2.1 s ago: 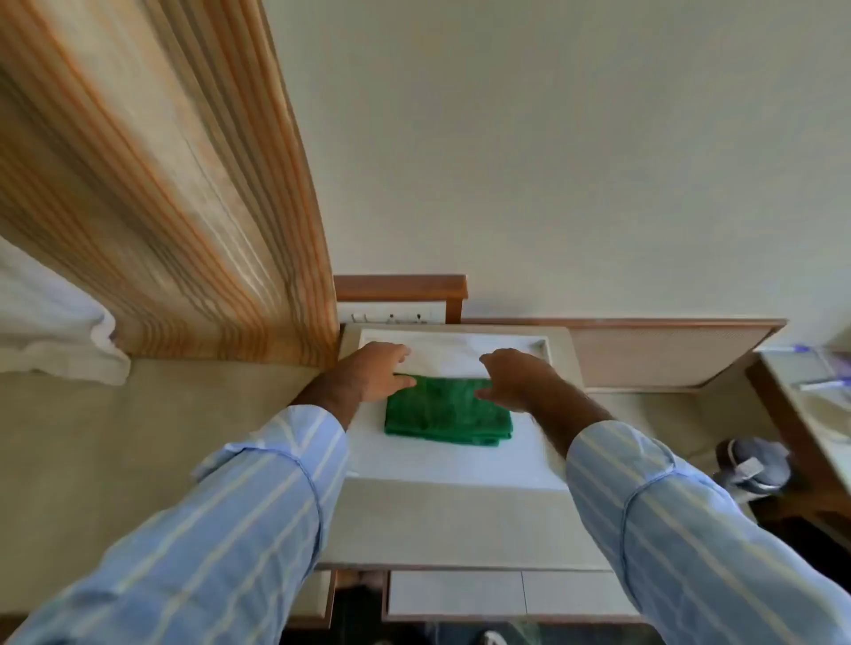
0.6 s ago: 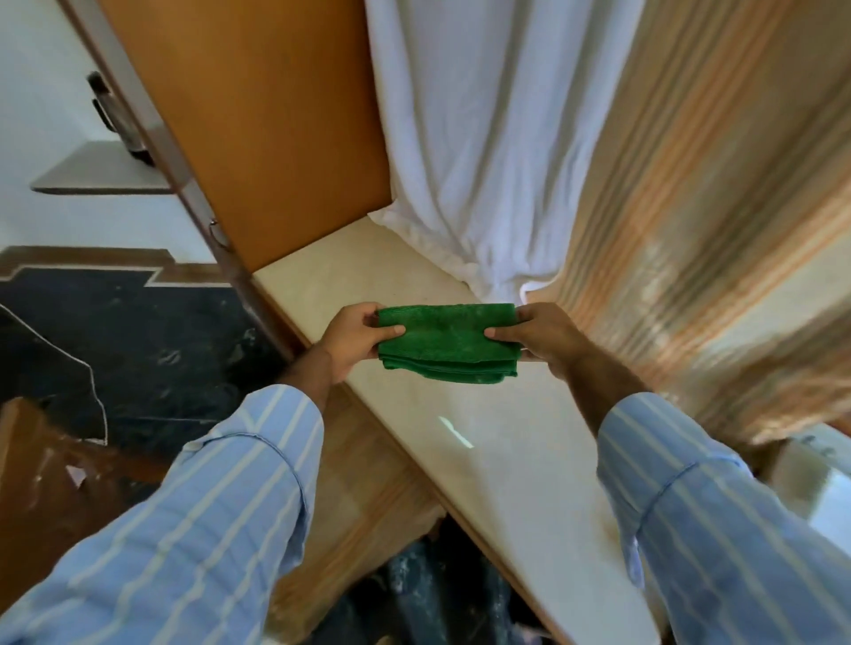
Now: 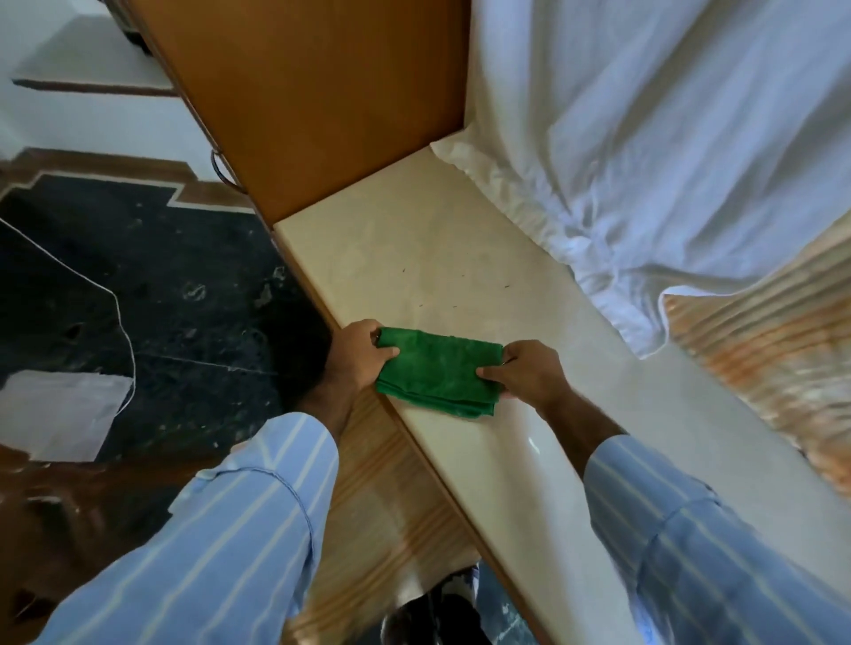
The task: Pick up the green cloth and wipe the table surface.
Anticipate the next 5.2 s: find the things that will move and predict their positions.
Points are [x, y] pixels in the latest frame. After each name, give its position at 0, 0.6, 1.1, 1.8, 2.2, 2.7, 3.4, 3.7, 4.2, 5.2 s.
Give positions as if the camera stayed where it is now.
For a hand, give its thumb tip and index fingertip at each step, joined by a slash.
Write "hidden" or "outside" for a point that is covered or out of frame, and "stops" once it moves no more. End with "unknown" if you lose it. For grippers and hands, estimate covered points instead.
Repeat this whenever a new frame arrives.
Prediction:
folded green cloth: [439, 371] [427, 357] [437, 279] [495, 289] [476, 254] [467, 286] [468, 326] [416, 275] [405, 270] [476, 312]
left hand: [397, 352]/[387, 344] [454, 366]/[431, 331] [461, 286]/[438, 260] [511, 301]/[505, 271] [500, 260]/[488, 235] [491, 298]/[478, 268] [489, 340]/[480, 304] [444, 274]/[417, 254] [428, 269]/[400, 250] [502, 306]/[480, 283]
right hand: [477, 373]/[499, 378] [542, 344]/[577, 318] [550, 342]/[579, 315] [561, 345]/[577, 316] [562, 344]/[578, 315] [564, 343]/[579, 315] [562, 342]/[578, 312] [564, 343]/[579, 313] [563, 344]/[579, 314] [557, 338]/[575, 319]

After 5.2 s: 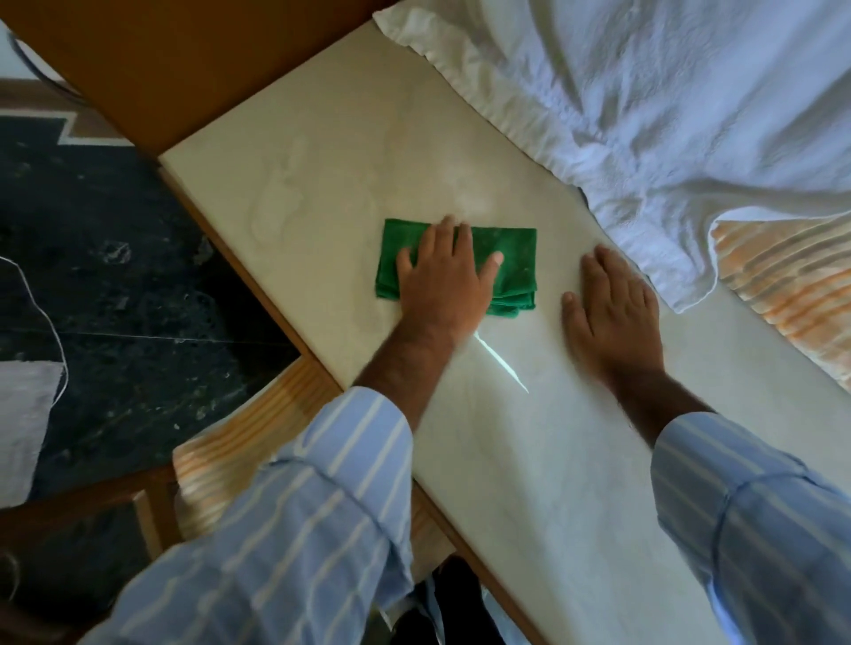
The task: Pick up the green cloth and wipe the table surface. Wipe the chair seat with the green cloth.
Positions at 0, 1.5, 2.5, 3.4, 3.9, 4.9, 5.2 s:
folded green cloth: [457, 266] [233, 456] [272, 445] [219, 453] [275, 567] [315, 542] [239, 512]
left hand: [493, 254]/[460, 223] [189, 467]/[176, 461] [275, 460]/[272, 421] [206, 468]/[204, 443] [275, 599]/[257, 577] [301, 572]/[292, 540] [232, 530]/[228, 496]
right hand: [571, 295]/[591, 263] [276, 437]/[278, 409] [367, 449]/[372, 414] stops

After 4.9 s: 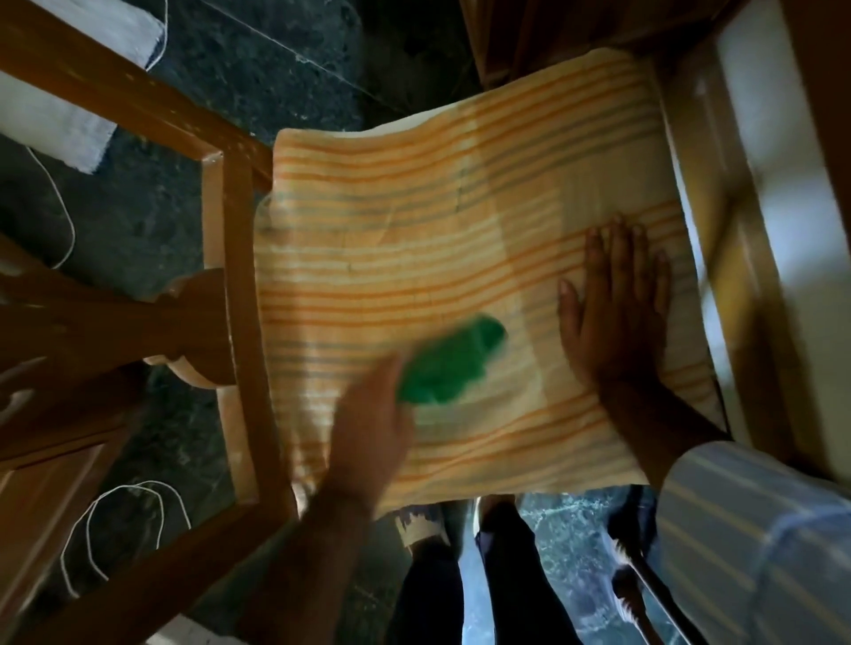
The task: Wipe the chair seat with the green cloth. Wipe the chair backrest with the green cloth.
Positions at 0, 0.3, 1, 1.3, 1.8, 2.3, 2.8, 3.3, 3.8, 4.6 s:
folded green cloth: [441, 366] [342, 268] [393, 149] [440, 227] [444, 321] [450, 310] [409, 47] hidden hidden hidden
left hand: [406, 395]/[410, 345] [324, 287]/[336, 236] [371, 195]/[370, 122] [424, 263]/[450, 207] [463, 359]/[456, 302] [421, 289]/[397, 289] [251, 22]/outside unknown
right hand: [574, 275]/[610, 225] [571, 276]/[609, 224] [572, 277]/[608, 226] [573, 277]/[610, 226] [567, 273]/[598, 235] [473, 292]/[495, 284] outside unknown

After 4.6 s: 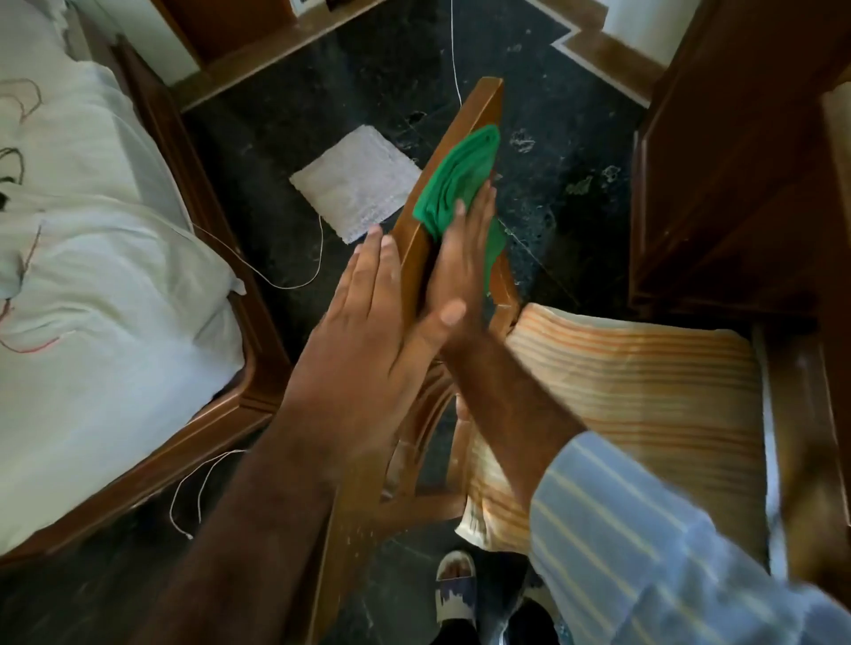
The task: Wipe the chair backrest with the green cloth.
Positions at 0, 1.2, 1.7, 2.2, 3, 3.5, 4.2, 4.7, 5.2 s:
folded green cloth: [459, 193] [481, 178] [502, 231] [475, 256] [460, 384] [493, 204] [474, 233] [457, 259] [694, 292]
left hand: [448, 307]/[392, 231] [462, 289]/[399, 217] [458, 284]/[401, 214] [456, 283]/[403, 217] [449, 282]/[401, 217] [452, 282]/[402, 213] [478, 300]/[403, 213] [448, 222]/[437, 194] [619, 206]/[620, 187]
right hand: [449, 215]/[484, 189] [480, 193]/[504, 169] [502, 233]/[511, 226] [458, 276]/[485, 245] [453, 397]/[461, 373] [499, 210]/[514, 202] unknown

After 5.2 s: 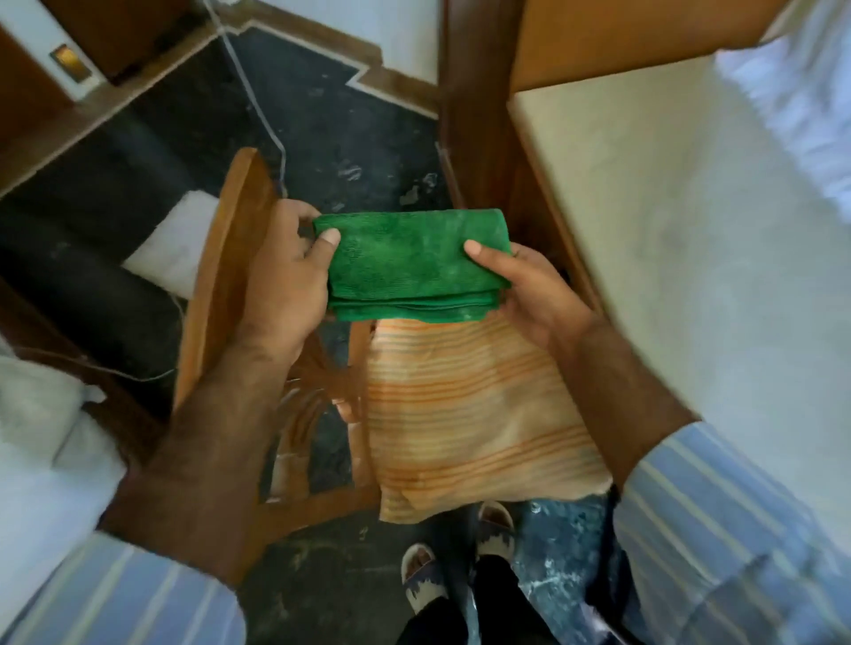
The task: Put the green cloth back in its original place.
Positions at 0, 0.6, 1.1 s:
folded green cloth: [412, 265] outside hidden
left hand: [332, 226]/[325, 214] outside unknown
right hand: [466, 252]/[455, 253] outside unknown

